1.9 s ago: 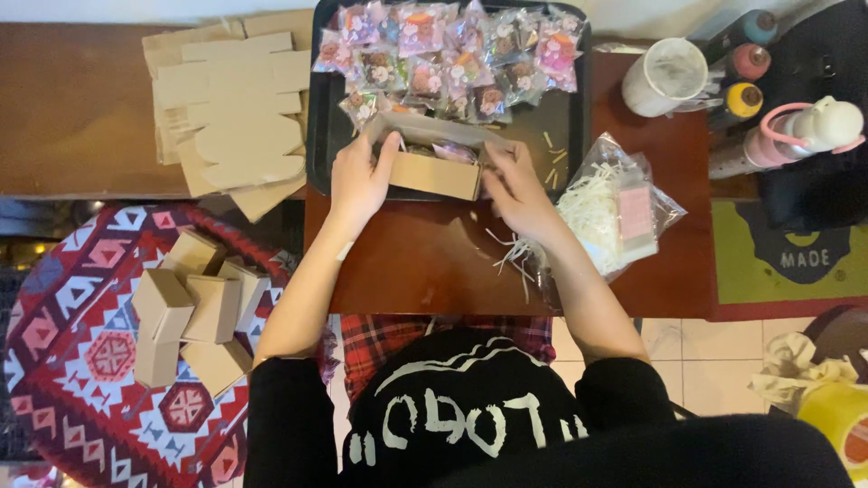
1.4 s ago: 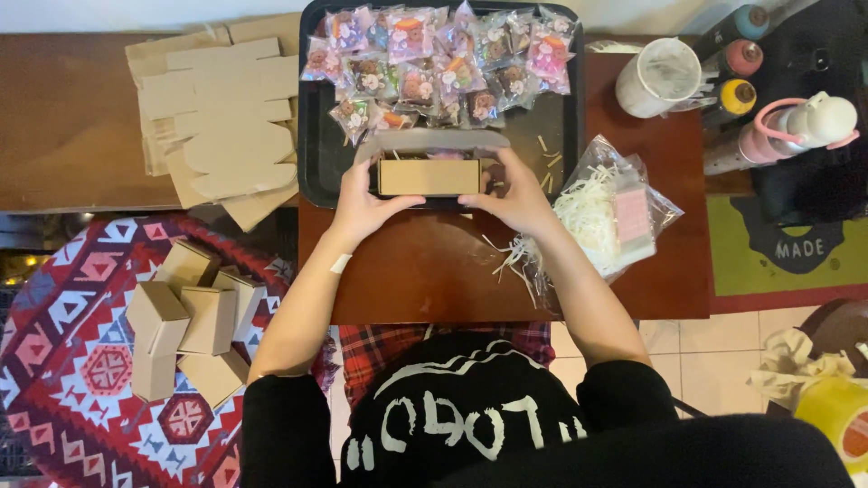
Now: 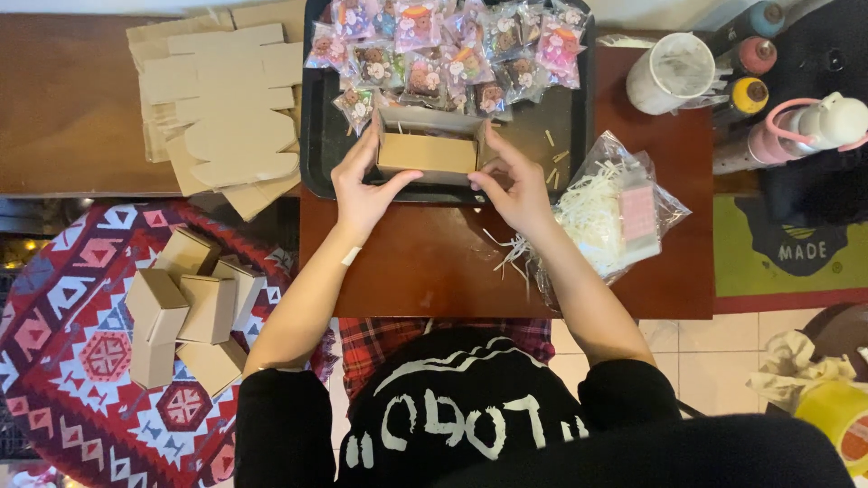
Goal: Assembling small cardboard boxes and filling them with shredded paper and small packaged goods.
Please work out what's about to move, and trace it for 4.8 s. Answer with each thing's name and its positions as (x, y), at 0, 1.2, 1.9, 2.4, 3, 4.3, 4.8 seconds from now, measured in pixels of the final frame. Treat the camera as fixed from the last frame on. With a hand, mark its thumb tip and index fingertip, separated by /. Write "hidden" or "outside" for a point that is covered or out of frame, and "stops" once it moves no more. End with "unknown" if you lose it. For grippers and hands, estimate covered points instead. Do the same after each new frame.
small brown cardboard box with tuck-in lid: (427, 148) (433, 151) (436, 158) (437, 159) (441, 156) (446, 161) (447, 164)
left hand: (418, 171)/(379, 119) (425, 176)/(384, 134) (427, 179)/(390, 137) (426, 181)/(390, 137) (422, 176)/(394, 139) (431, 187)/(395, 153) (433, 192)/(403, 154)
right hand: (475, 176)/(485, 126) (498, 155)/(500, 126) (497, 160)/(487, 138) (493, 170)/(487, 146) (497, 160)/(490, 136) (500, 158)/(485, 129) (505, 156)/(487, 126)

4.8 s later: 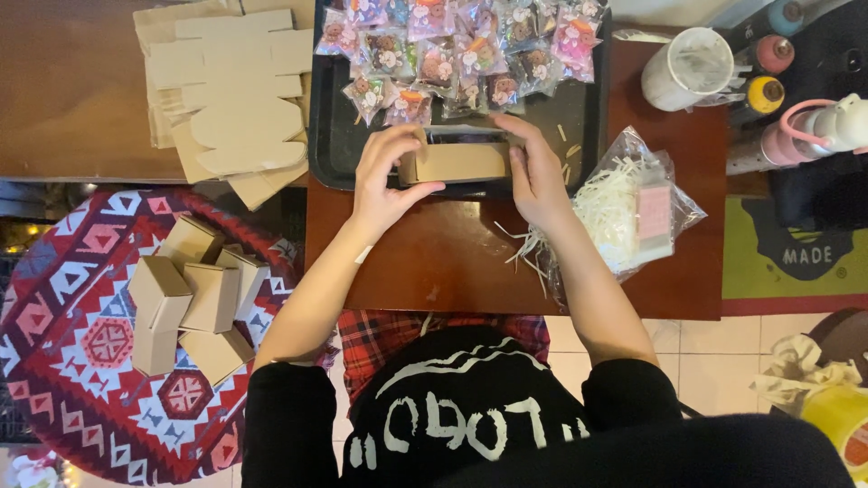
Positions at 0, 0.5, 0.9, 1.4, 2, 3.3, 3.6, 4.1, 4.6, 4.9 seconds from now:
small brown cardboard box with tuck-in lid: (458, 157) (455, 157) (449, 159) (444, 161) (445, 157) (460, 168) (457, 169) (455, 172) (433, 148) (437, 169)
left hand: (442, 186)/(414, 145) (425, 170)/(395, 116) (406, 155)/(405, 121) (395, 162)/(403, 127) (421, 181)/(404, 125) (448, 215)/(410, 115) (453, 212)/(411, 119) (448, 209)/(413, 118) (430, 173)/(404, 145) (416, 188)/(424, 149)
right hand: (517, 151)/(501, 119) (509, 155)/(493, 123) (498, 162)/(485, 129) (493, 168)/(478, 137) (485, 177)/(478, 135) (484, 204)/(502, 119) (471, 218)/(493, 126) (474, 210)/(493, 138) (552, 252)/(546, 183) (537, 237)/(542, 192)

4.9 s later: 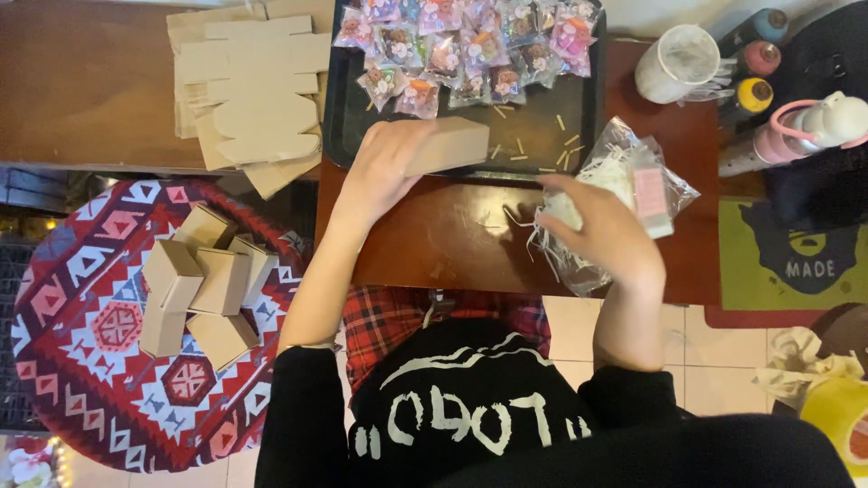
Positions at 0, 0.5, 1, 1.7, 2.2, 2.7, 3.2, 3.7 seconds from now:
small brown cardboard box with tuck-in lid: (442, 145) (311, 218) (158, 346) (165, 356) (164, 322) stops
flat die-cut cardboard box blank: (255, 89) (255, 89) (255, 89) (255, 89) (255, 89) (255, 89) (256, 104) (236, 99)
small closed brown cardboard box: (174, 275) (174, 275) (174, 275) (174, 275) (111, 269) (82, 237) stops
left hand: (421, 172)/(430, 131) (339, 252)/(291, 230) (157, 362)/(137, 354) (168, 359)/(141, 364) (209, 245)/(177, 236) (243, 151)/(212, 142) (217, 161)/(196, 159) (178, 148)/(166, 146)
right hand: (536, 216)/(541, 174) (364, 216)/(362, 175) (207, 335)/(194, 295) (236, 352)/(207, 330) (282, 213)/(283, 188) (301, 172)/(304, 142) (279, 175)/(302, 156) (264, 158)/(276, 157)

